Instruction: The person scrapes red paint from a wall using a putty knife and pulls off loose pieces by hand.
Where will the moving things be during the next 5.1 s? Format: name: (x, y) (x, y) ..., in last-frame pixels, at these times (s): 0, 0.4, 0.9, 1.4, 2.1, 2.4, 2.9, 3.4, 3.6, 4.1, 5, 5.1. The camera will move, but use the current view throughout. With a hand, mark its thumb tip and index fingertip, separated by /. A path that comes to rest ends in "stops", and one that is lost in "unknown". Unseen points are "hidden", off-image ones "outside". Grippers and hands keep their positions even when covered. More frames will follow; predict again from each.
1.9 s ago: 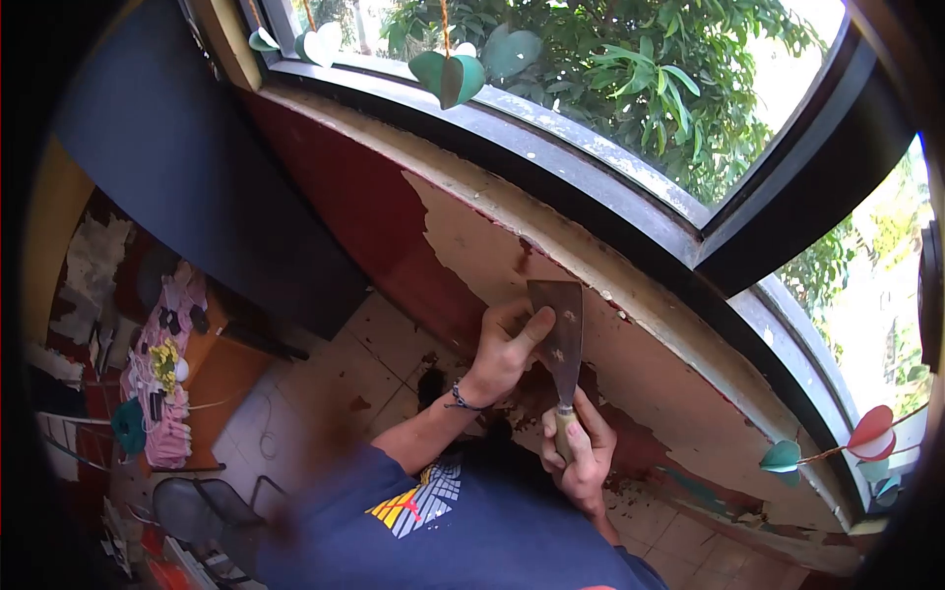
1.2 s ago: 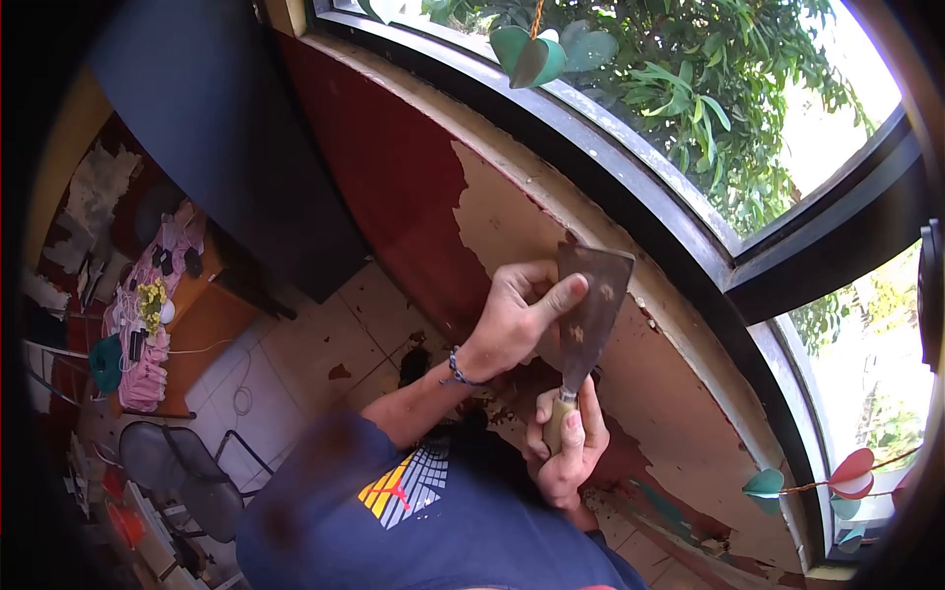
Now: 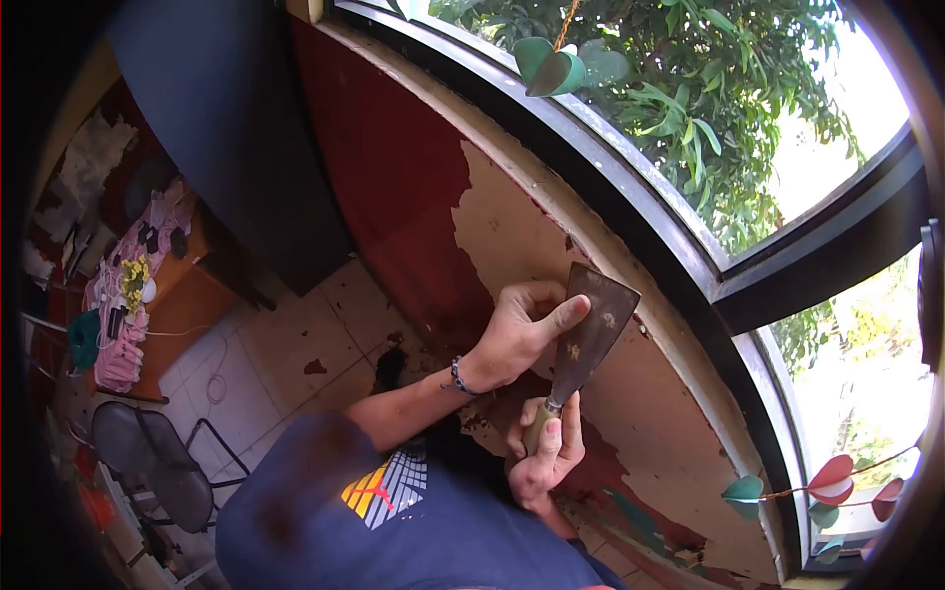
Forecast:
putty knife with wooden handle: (580, 351) (577, 336) (562, 389) (587, 411) (559, 388) (531, 340) (491, 288) (462, 274) (466, 276) (464, 270) (474, 268) (477, 269)
left hand: (583, 300)/(575, 320) (578, 278)/(576, 302) (563, 346)/(561, 358) (578, 257)/(576, 227) (510, 353)/(511, 344) (517, 294)/(533, 303) (478, 245)/(498, 256) (458, 234)/(465, 252) (460, 232)/(465, 251) (457, 226)/(462, 247) (466, 223)/(466, 246) (466, 228)/(469, 249)
right hand: (558, 419)/(572, 375) (562, 405)/(572, 362) (556, 435)/(560, 407) (574, 463)/(582, 437) (553, 436)/(561, 410) (531, 393)/(535, 359) (489, 342)/(492, 312) (442, 313)/(452, 297) (448, 321)/(457, 306) (449, 316)/(452, 300) (462, 318)/(461, 299) (466, 317)/(466, 296)

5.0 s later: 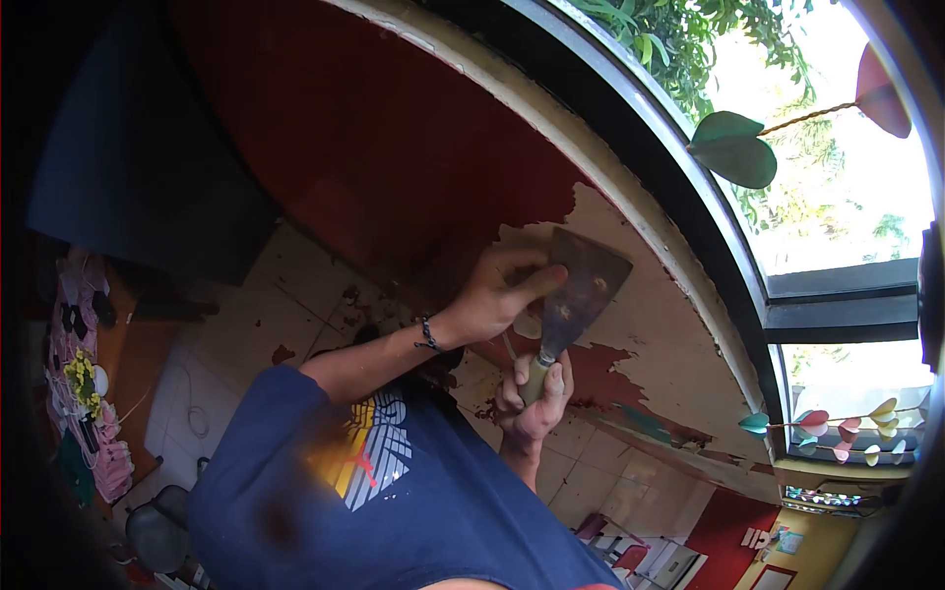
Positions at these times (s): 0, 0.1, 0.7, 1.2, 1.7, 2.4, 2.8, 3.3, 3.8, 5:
left hand: (564, 273)/(557, 291) (561, 276)/(561, 294) (560, 278)/(554, 295) (553, 265)/(551, 283) (567, 297)/(578, 303) (570, 282)/(578, 299) (568, 282)/(576, 295) (571, 270)/(586, 278) (565, 293)/(573, 303) (559, 297)/(572, 305)

